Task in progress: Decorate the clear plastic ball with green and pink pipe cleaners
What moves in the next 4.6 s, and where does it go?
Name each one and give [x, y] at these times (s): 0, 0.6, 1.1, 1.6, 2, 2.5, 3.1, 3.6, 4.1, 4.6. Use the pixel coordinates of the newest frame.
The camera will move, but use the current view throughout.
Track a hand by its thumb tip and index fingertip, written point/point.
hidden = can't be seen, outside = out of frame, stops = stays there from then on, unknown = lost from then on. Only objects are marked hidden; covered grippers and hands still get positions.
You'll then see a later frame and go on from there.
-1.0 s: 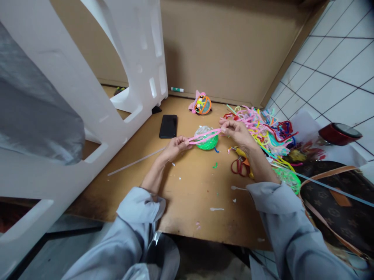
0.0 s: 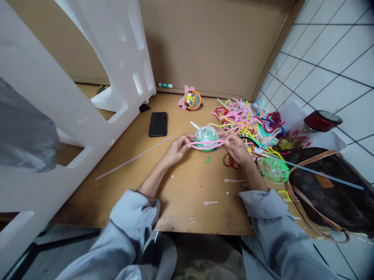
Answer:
clear plastic ball with green pipe cleaners: [206, 138] [206, 138] [206, 138] [210, 143] [209, 143] [207, 144] [207, 143] [206, 144] [206, 144] [204, 145]
pink pipe cleaner loop: [207, 145] [207, 147] [207, 148] [209, 155] [209, 155] [206, 154] [207, 154] [206, 155] [206, 155] [202, 156]
left hand: [194, 144]/[190, 147] [195, 144]/[191, 147] [197, 143]/[193, 146] [199, 148]/[195, 150] [200, 148]/[196, 151] [197, 146]/[194, 148] [197, 148]/[193, 150] [196, 147]/[193, 149] [196, 148]/[194, 140] [192, 146]/[196, 138]
right hand: [225, 143]/[227, 144] [223, 142]/[226, 144] [222, 141]/[225, 142] [223, 147]/[226, 147] [223, 147]/[226, 148] [220, 149]/[223, 150] [220, 149]/[223, 150] [220, 149]/[223, 149] [218, 149]/[221, 148] [213, 151]/[217, 148]

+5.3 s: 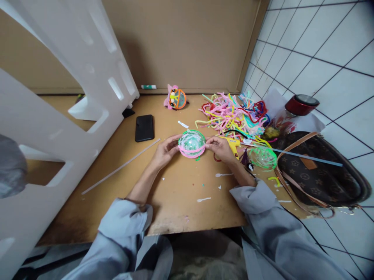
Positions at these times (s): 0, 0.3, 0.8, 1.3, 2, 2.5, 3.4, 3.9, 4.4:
left hand: [183, 147]/[183, 137] [183, 148]/[180, 139] [184, 150]/[180, 141] [184, 151]/[180, 141] [185, 151]/[180, 141] [184, 149]/[182, 141] [182, 148]/[178, 139] stops

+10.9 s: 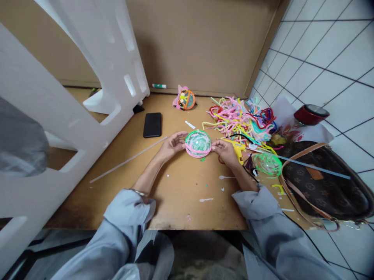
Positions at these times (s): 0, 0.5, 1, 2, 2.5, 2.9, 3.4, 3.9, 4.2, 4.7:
left hand: [188, 147]/[187, 136] [188, 146]/[185, 143] [188, 146]/[185, 144] [187, 147]/[182, 144] [186, 149]/[180, 145] [185, 148]/[181, 144] [183, 140]/[182, 141] [199, 158]/[187, 131] [200, 155]/[189, 133] [201, 152]/[188, 133]
right hand: [209, 148]/[212, 147] [210, 147]/[214, 148] [211, 146]/[215, 147] [208, 148]/[214, 145] [207, 150]/[212, 146] [207, 150]/[211, 145] [207, 150]/[210, 144] [204, 151]/[208, 145] [202, 152]/[205, 147] [209, 145]/[208, 143]

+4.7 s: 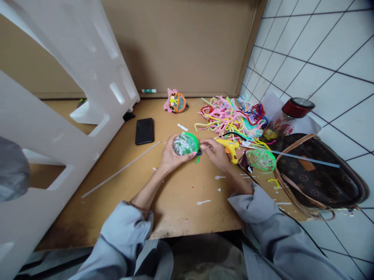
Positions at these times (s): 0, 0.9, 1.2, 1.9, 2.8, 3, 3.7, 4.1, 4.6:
clear plastic ball with green pipe cleaners: [186, 145] [178, 140] stops
pink pipe cleaner loop: [188, 156] [181, 150] [182, 150] [185, 152] stops
yellow hot glue gun: [229, 145] [225, 140] [219, 136] [211, 140] stops
left hand: [195, 154]/[180, 136] [188, 148]/[172, 133] stops
right hand: [202, 146]/[201, 144] [226, 143]/[237, 133] [219, 142]/[233, 120] [213, 145]/[224, 121] stops

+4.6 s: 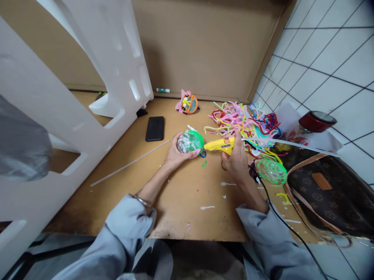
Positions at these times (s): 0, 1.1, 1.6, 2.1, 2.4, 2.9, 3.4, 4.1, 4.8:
clear plastic ball with green pipe cleaners: [191, 142] [189, 142] [191, 143] [195, 147] stops
pink pipe cleaner loop: [193, 153] [192, 152] [194, 154] [198, 158] [199, 158] stops
yellow hot glue gun: [222, 145] [225, 147] [225, 151] [234, 156] stops
left hand: [198, 153]/[185, 134] [197, 151]/[183, 134] [198, 152]/[185, 134] [202, 157]/[189, 137] stops
right hand: [224, 151]/[234, 129] [225, 152]/[241, 133] [226, 153]/[240, 142] [207, 156]/[204, 157] [207, 156]/[205, 159] [208, 157]/[206, 158] [208, 157]/[211, 156] [208, 157]/[209, 157] [210, 157]/[206, 157]

